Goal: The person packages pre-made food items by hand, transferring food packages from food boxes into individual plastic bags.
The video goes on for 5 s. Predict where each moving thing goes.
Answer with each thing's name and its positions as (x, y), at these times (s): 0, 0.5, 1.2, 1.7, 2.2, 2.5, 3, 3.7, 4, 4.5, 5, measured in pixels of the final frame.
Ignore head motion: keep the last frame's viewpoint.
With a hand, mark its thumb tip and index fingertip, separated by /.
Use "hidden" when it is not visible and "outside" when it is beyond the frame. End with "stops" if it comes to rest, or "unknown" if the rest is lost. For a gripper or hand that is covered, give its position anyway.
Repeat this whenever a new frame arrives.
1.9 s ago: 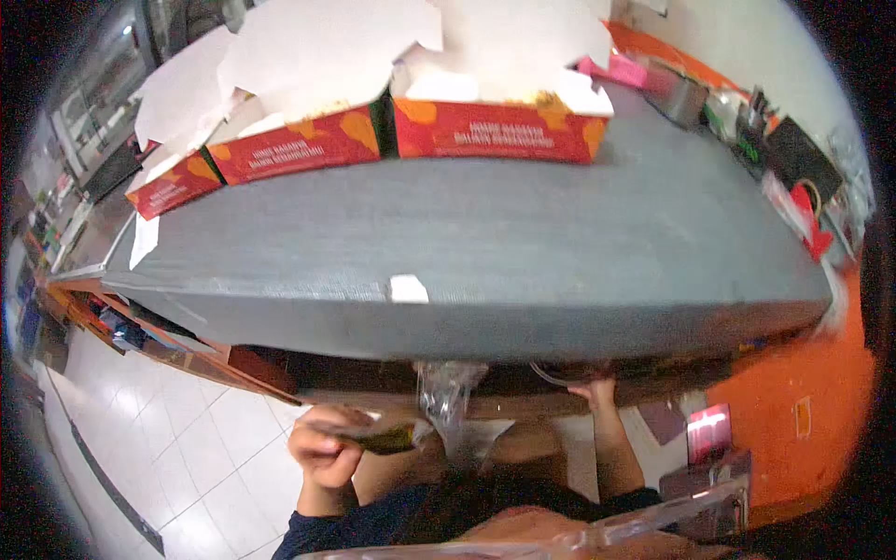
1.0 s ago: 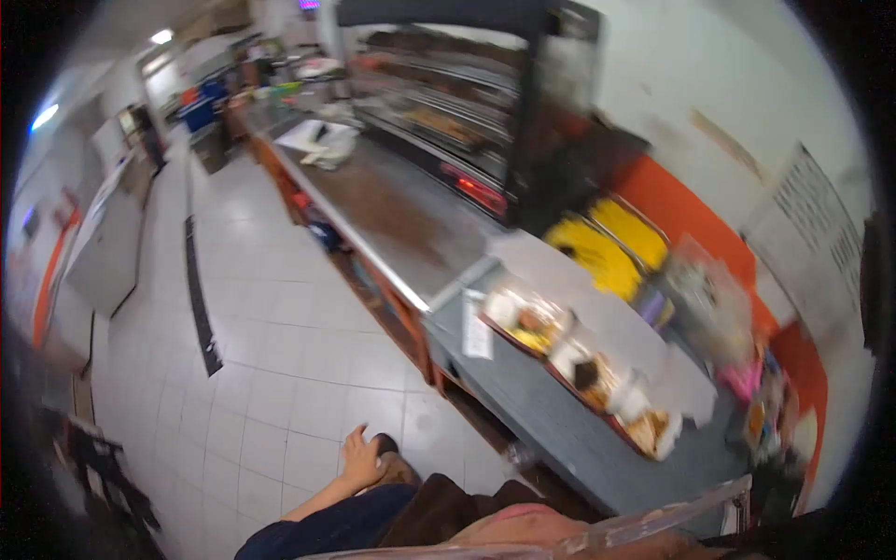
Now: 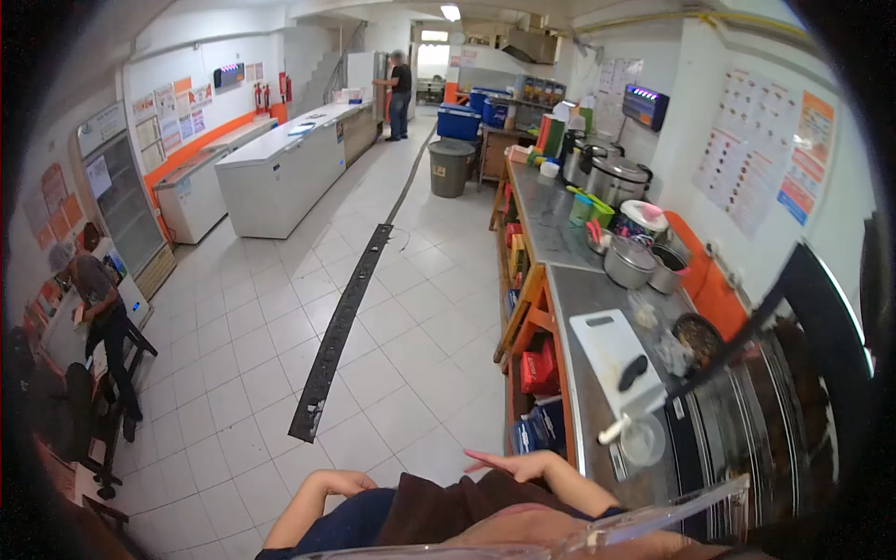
clear plastic bag of seaweed packets: hidden hidden hidden hidden (578, 178) (578, 178) (578, 178) (578, 194) (576, 200) (545, 131) (500, 120)
left hand: (377, 497)/(379, 501) (422, 257)/(431, 266) (394, 249)/(390, 253) (415, 190)/(413, 193) (453, 168)/(452, 170) (463, 156)/(462, 159) (501, 156)/(501, 158) (532, 156)/(531, 159) (535, 155)/(533, 158) (533, 128)/(534, 131) (497, 120)/(492, 122)
right hand: (500, 492)/(469, 460) (444, 258)/(432, 255) (462, 183)/(461, 181) (474, 187)/(475, 190) (481, 145)/(481, 147) (483, 143)/(483, 145) (528, 154)/(531, 159) (583, 193)/(586, 197) (587, 198)/(587, 204) (554, 130)/(552, 131) (508, 116)/(508, 118)

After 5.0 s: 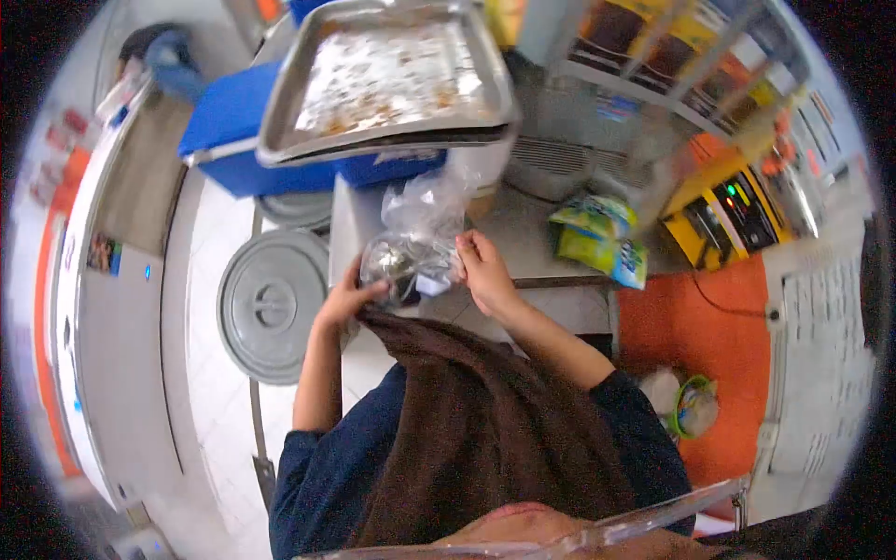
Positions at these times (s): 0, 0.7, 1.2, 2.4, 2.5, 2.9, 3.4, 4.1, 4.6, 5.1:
clear plastic bag of seaweed packets: (410, 255) (395, 256) (393, 251) (395, 254) (395, 252) (401, 254) (405, 255) (403, 253) (401, 247) (389, 255)
left hand: (385, 284)/(369, 253) (371, 271)/(354, 251) (378, 251)/(362, 242) (393, 234)/(388, 220) (390, 232)/(385, 218) (395, 234)/(386, 213) (399, 235)/(376, 220) (392, 230)/(370, 225) (386, 222)/(364, 216) (373, 234)/(341, 223)
right hand: (461, 239)/(456, 245) (441, 267)/(444, 246) (382, 215)/(379, 219) (410, 236)/(401, 223) (405, 239)/(397, 225) (394, 244)/(383, 229) (406, 239)/(398, 230) (399, 238)/(392, 226) (397, 214)/(389, 208) (387, 241)/(374, 230)

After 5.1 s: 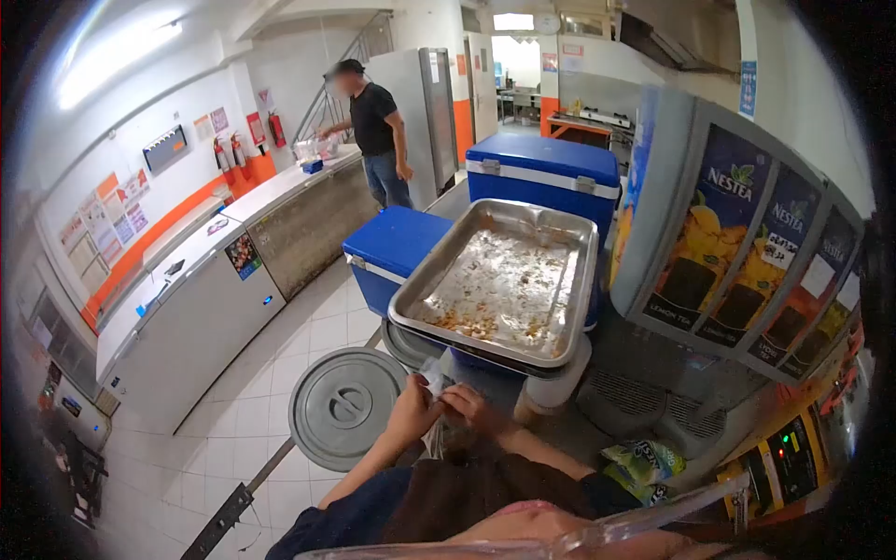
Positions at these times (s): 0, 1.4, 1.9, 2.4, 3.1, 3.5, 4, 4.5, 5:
clear plastic bag of seaweed packets: (444, 423) (423, 403) (421, 394) (421, 392) (422, 402) (424, 393) (423, 393) (424, 395) (425, 402)
left hand: (440, 402)/(423, 382) (429, 402)/(416, 384) (422, 397)/(410, 382) (424, 397)/(412, 384) (429, 391)/(413, 385) (427, 397)/(413, 387) (423, 393)/(408, 386) (424, 396)/(411, 385) (424, 388)/(409, 380)
right hand: (447, 412)/(442, 400) (436, 408)/(428, 396) (429, 409)/(424, 398) (429, 403)/(425, 398) (439, 402)/(429, 387) (431, 402)/(429, 397) (438, 400)/(434, 390) (430, 396)/(427, 390) (442, 396)/(438, 386)

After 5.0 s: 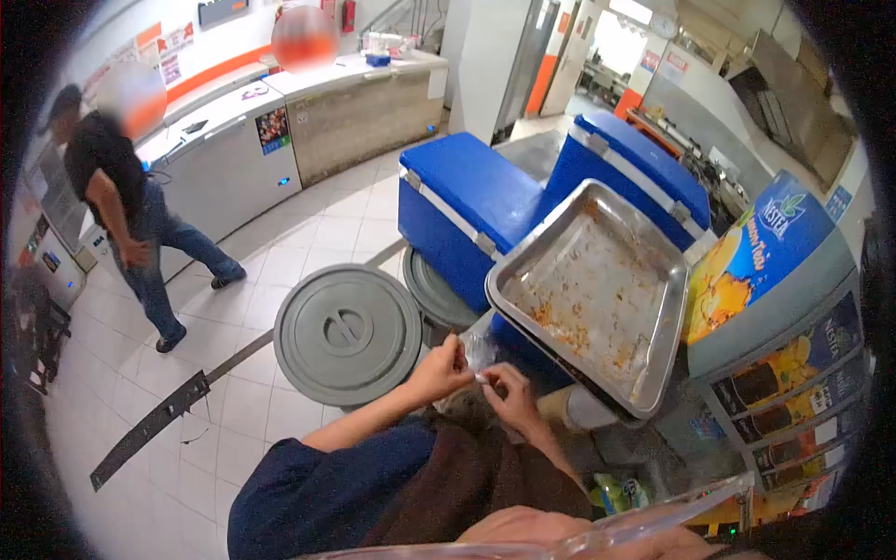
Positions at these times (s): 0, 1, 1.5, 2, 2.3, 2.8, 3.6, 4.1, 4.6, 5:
left hand: (473, 371)/(459, 356) (474, 375)/(468, 356) (479, 371)/(466, 356) (478, 378)/(468, 362) (480, 378)/(472, 360) (480, 381)/(468, 362) (480, 388)/(474, 375) (476, 378)/(475, 374) (480, 378)/(483, 360) (477, 385)/(480, 373)
right hand: (490, 386)/(489, 375) (489, 388)/(488, 378) (486, 386)/(483, 377) (489, 380)/(486, 377) (500, 390)/(493, 383) (484, 390)/(487, 385) (486, 392)/(488, 389) (487, 390)/(491, 394) (483, 389)/(495, 381) (481, 397)/(490, 395)

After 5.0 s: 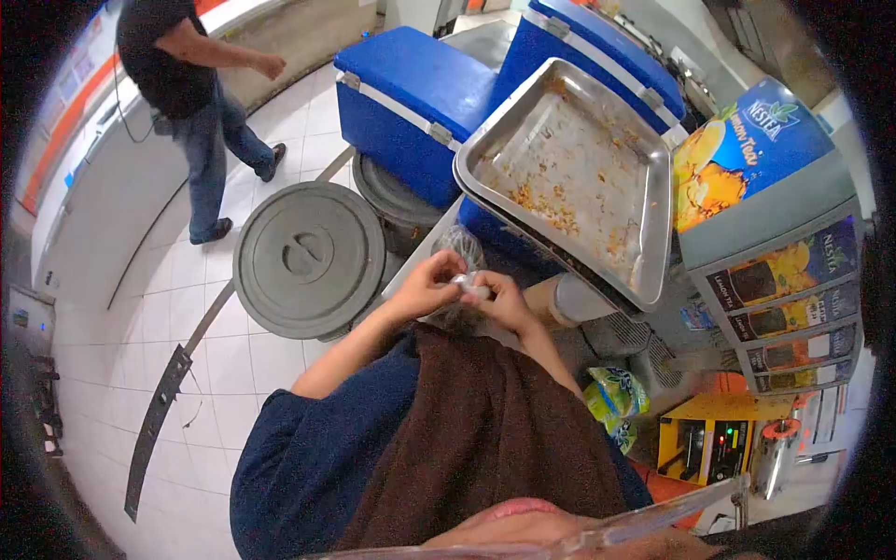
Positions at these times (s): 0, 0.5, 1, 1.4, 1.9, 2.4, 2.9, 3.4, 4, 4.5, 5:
clear plastic bag of seaweed packets: (455, 287) (449, 285) (454, 287) (465, 285) (454, 285) (471, 294) (433, 297) (410, 294) (432, 360) (412, 353) (424, 329)
left hand: (457, 287)/(458, 274) (451, 291)/(449, 279) (448, 283)/(451, 273) (454, 280)/(461, 249) (455, 269)/(447, 258) (465, 302)/(459, 278) (415, 349)/(408, 321) (370, 390)/(352, 395) (372, 429)/(383, 408) (308, 348)/(316, 356) (337, 372)/(337, 374)
right hand: (464, 301)/(473, 298) (458, 300)/(463, 287) (456, 304)/(464, 307) (513, 305)/(510, 281) (475, 293)/(475, 287) (515, 300)/(520, 293) (476, 360)/(475, 344) (495, 336)/(502, 323) (464, 413)/(452, 399) (331, 424)/(313, 401) (410, 295)/(420, 279)

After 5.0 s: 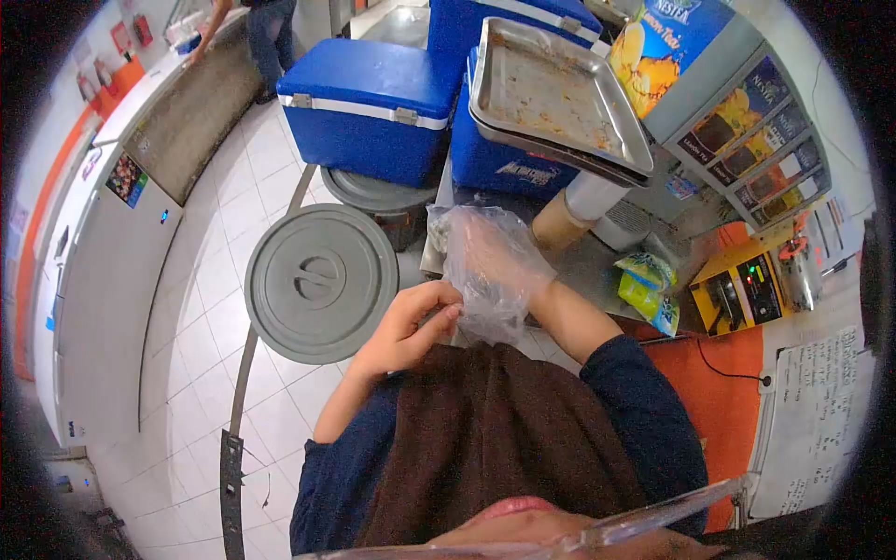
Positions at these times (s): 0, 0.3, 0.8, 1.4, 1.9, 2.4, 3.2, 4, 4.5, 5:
clear plastic bag of seaweed packets: (483, 270) (487, 255) (492, 234) (489, 265) (473, 267) (589, 240) stops
stack of dark seaweed packets: hidden hidden hidden (538, 266) (643, 271) (628, 246) (636, 265) (602, 248) (588, 250) (614, 250)
left hand: (456, 312)/(455, 316) (468, 313)/(470, 312) (504, 278)/(465, 224) (471, 218)/(462, 205) (420, 221)/(405, 195) (611, 268)/(607, 234) (632, 255)/(621, 245) (606, 252)/(601, 234) (589, 253)/(581, 233) (619, 267)/(613, 245)
right hand: (460, 246)/(460, 230) (475, 237)/(473, 211) (475, 216)/(462, 194) (554, 274)/(541, 263) (663, 265)/(664, 260) (642, 249)/(646, 245) (656, 269)/(654, 257) (647, 250)/(646, 246) (641, 235)/(635, 244) (621, 274)/(625, 259)

